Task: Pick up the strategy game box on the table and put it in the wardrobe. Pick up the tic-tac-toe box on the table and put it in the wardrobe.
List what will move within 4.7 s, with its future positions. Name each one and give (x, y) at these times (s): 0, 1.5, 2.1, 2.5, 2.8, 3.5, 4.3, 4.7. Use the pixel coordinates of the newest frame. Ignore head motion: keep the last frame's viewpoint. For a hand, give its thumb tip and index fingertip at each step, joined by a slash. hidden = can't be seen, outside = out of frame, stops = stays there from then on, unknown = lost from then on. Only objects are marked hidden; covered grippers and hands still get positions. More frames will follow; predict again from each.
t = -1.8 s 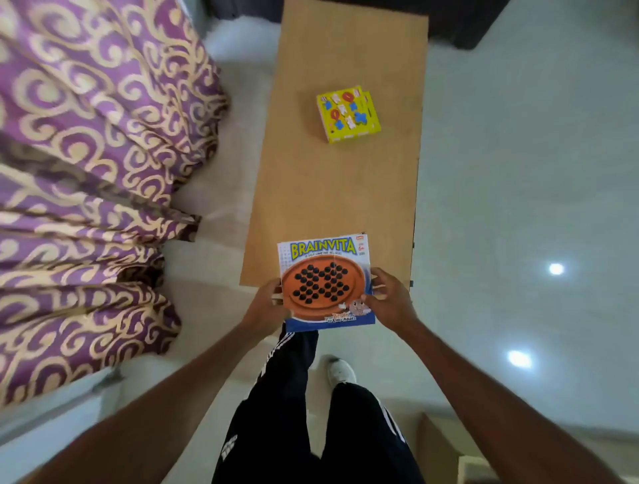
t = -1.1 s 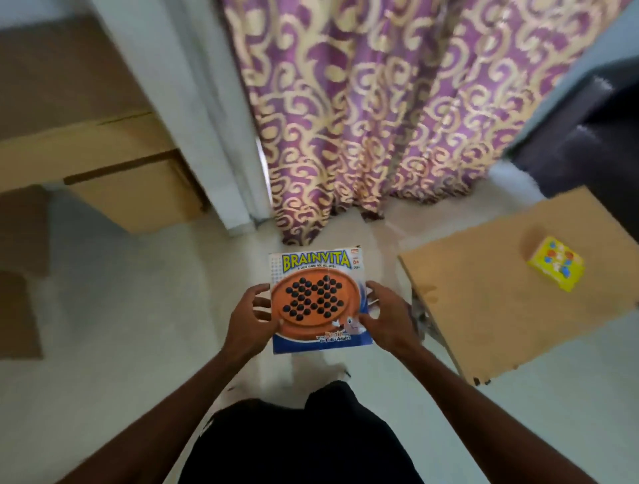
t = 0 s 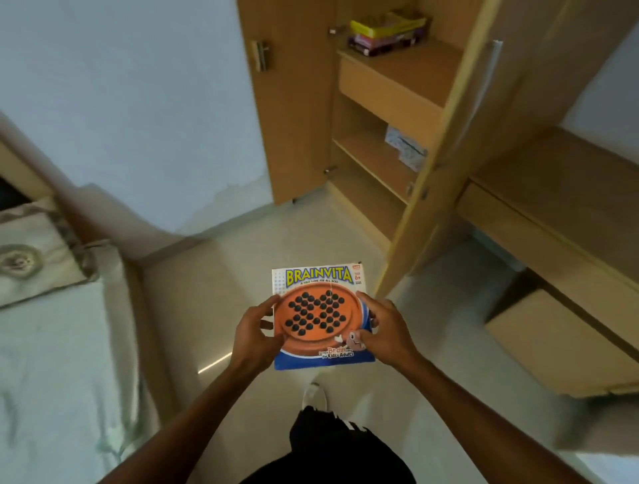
Brainvita strategy game box: (321, 315) (363, 33) outside outside outside outside hidden hidden
left hand: (288, 329)/(277, 296) (345, 54)/(350, 44) (371, 16)/(379, 8) (369, 16)/(374, 10) (368, 15)/(374, 10) (308, 93)/(305, 89) (171, 245)/(153, 247) (135, 427)/(114, 453)
right hand: (351, 332)/(360, 292) (381, 74)/(388, 59) (394, 24)/(397, 25) (387, 24)/(389, 18) (382, 26)/(387, 16) (331, 84)/(329, 79) (177, 212)/(156, 211) (110, 381)/(70, 405)

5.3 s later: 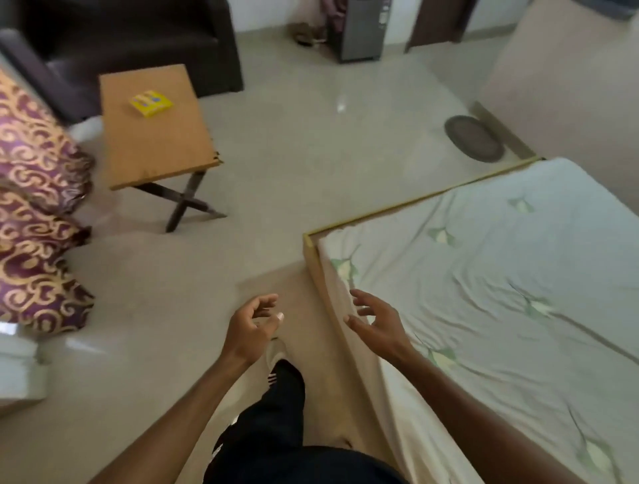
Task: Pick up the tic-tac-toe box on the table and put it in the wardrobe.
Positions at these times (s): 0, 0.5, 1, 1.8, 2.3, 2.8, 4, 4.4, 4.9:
yellow tic-tac-toe box: (151, 103) (151, 103) (151, 103) (151, 103) (148, 100) (147, 94) (178, 168) (170, 295) outside
left hand: (280, 314)/(279, 298) (200, 171)/(197, 162) (165, 82)/(163, 84) (134, 75)/(128, 78) (141, 94)/(131, 95) (145, 86)/(140, 94) (206, 166)/(192, 181) (208, 279)/(193, 307) outside
right hand: (346, 318)/(351, 291) (245, 157)/(248, 143) (197, 75)/(198, 70) (154, 79)/(161, 79) (161, 97)/(163, 96) (158, 90)/(151, 91) (172, 160)/(148, 165) (157, 277)/(136, 311) outside

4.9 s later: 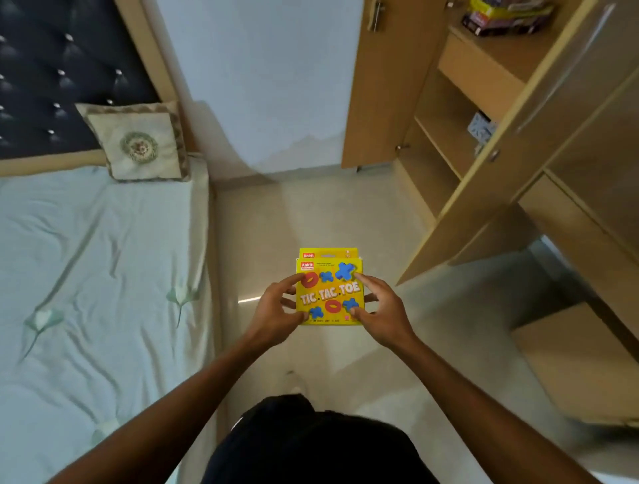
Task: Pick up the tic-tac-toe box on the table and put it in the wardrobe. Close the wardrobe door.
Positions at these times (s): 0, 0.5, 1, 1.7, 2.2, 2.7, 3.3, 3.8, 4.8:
yellow tic-tac-toe box: (329, 289) (325, 157) (354, 84) (474, 30) outside outside outside stops
left hand: (305, 318)/(303, 278) (308, 168)/(306, 143) (340, 89)/(340, 70) (454, 27)/(465, 13) outside outside outside (475, 19)/(479, 14) (439, 61)/(449, 54)
right hand: (352, 313)/(356, 276) (339, 167)/(344, 145) (364, 91)/(368, 75) (477, 38)/(489, 23) outside outside outside (497, 28)/(508, 20) (447, 80)/(462, 74)

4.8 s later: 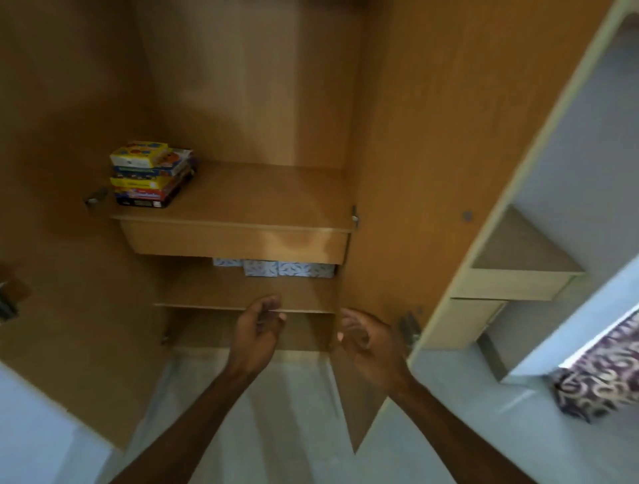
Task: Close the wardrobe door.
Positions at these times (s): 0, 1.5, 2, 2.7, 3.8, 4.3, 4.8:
right wooden wardrobe door: (454, 190) (295, 107) (281, 101) (281, 100) (169, 231) stops
left wooden wardrobe door: (65, 259) (65, 259) (65, 259) (65, 259) outside outside (93, 97)
left hand: (284, 316)/(282, 299) (225, 214)/(233, 206) (208, 163)/(221, 170) (209, 159)/(219, 166) outside (50, 200)/(47, 197) (174, 167)/(171, 165)
right hand: (339, 334)/(339, 311) (241, 221)/(244, 223) (229, 185)/(231, 187) (235, 183)/(232, 179) outside (77, 227)/(96, 208) (192, 181)/(215, 162)

